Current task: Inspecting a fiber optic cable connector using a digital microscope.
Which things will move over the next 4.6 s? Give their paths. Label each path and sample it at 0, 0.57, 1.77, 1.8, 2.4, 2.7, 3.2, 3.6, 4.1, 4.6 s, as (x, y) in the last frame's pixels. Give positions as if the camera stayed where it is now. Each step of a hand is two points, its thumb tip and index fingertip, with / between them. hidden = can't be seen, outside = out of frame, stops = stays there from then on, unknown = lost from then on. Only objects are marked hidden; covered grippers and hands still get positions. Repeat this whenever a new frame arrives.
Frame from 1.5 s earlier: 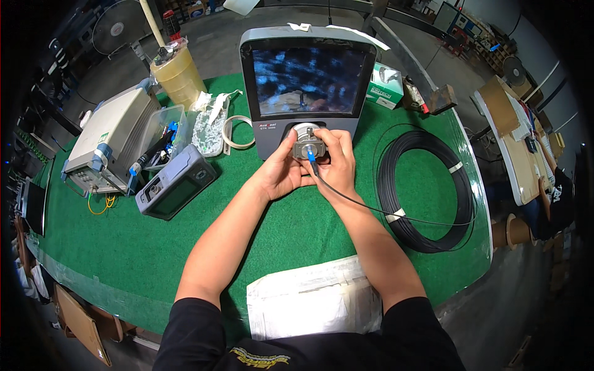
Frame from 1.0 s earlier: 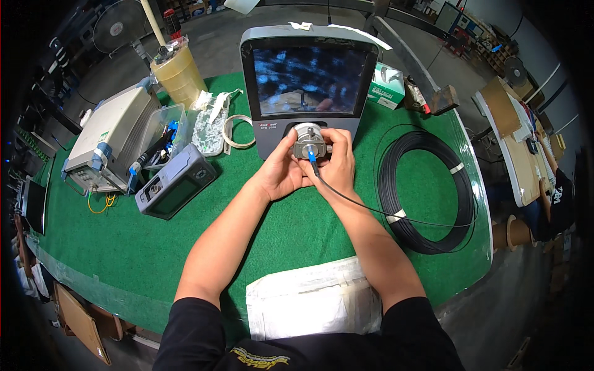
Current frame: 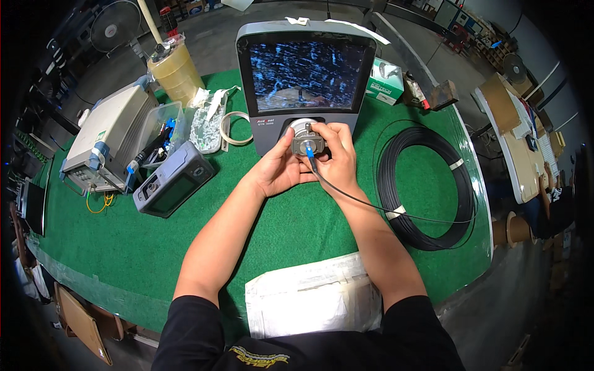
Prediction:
left hand: (285, 125)/(319, 137) (285, 125)/(316, 136) (312, 125)/(306, 123) stops
right hand: (307, 150)/(313, 126) (303, 151)/(318, 127) (305, 152)/(322, 128) (306, 153)/(323, 128) (330, 139)/(328, 145) (329, 142)/(327, 142) (330, 145)/(328, 139) (302, 152)/(322, 128) (305, 149)/(315, 125) (306, 149)/(316, 125)

